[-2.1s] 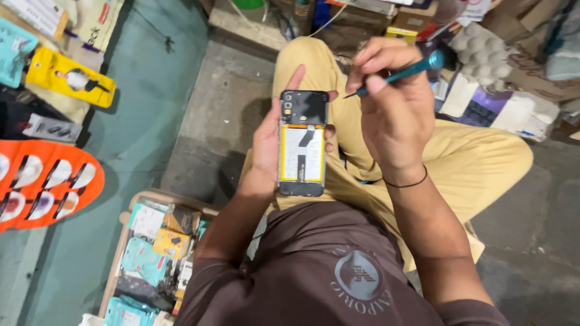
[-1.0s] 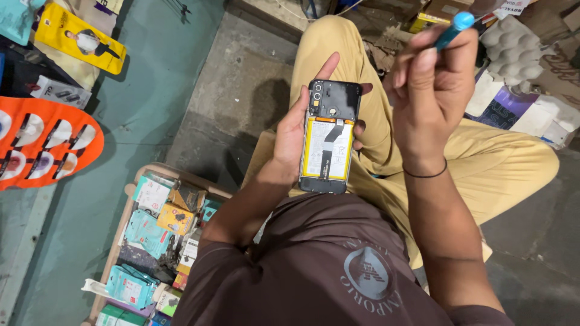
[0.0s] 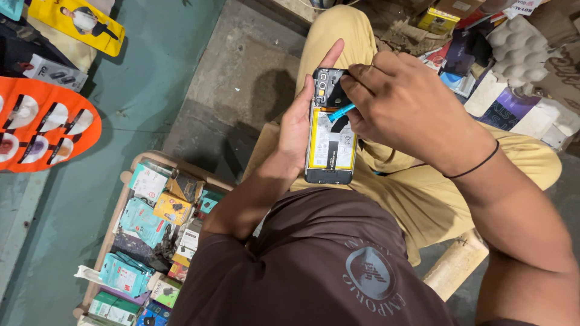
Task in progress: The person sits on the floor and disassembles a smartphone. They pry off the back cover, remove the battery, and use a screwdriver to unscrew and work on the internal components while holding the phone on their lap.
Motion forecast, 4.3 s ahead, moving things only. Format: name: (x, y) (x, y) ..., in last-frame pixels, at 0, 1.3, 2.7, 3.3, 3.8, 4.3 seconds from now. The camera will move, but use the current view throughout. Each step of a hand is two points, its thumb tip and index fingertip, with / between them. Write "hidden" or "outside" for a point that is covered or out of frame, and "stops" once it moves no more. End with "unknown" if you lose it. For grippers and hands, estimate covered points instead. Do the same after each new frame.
opened smartphone: (333, 126) (336, 127) (335, 126) (333, 122) (342, 117) (368, 106)
teal precision screwdriver: (347, 110) (351, 101) (353, 91) (351, 85) (363, 81) (405, 56)
black plastic motherboard cover: (335, 89) (340, 91) (341, 86) (342, 81) (356, 76) (393, 58)
left hand: (307, 73)/(339, 48) (314, 75)/(349, 59) (309, 74)/(347, 58) (309, 69)/(351, 66) (318, 60)/(356, 40) (347, 42)/(390, 25)
right hand: (356, 114)/(348, 78) (355, 114)/(352, 81) (358, 113)/(345, 58) (357, 107)/(349, 56) (374, 108)/(371, 55) (402, 88)/(403, 26)

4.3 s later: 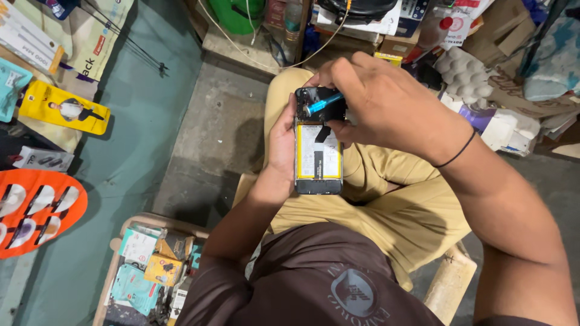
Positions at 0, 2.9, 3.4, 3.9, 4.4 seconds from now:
opened smartphone: (319, 141) (323, 119) (323, 122) (326, 128) (321, 157)
teal precision screwdriver: (330, 101) hidden hidden hidden (408, 131)
left hand: (289, 93)/(322, 75) (296, 72)/(326, 54) (297, 74)/(327, 55) (297, 80)/(330, 58) (285, 106)/(324, 88)

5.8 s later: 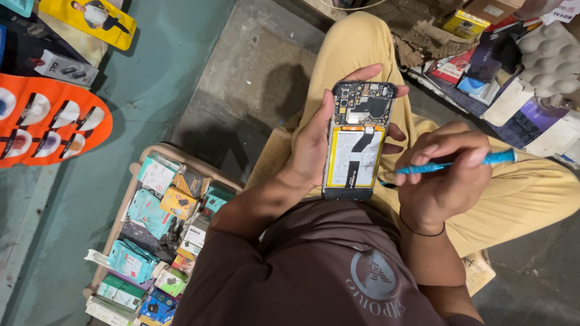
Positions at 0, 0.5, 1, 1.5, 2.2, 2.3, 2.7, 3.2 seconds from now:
teal precision screwdriver: (449, 166) (396, 167) (396, 166) (396, 164) (435, 158) (440, 156) (394, 134) (378, 123)
right hand: (486, 155)/(439, 154) (393, 167)/(387, 154) (389, 163)/(385, 153) (390, 161)/(386, 152) (427, 159)/(458, 154) (434, 158)/(462, 147) (381, 135)/(389, 124) (375, 130)/(375, 115)

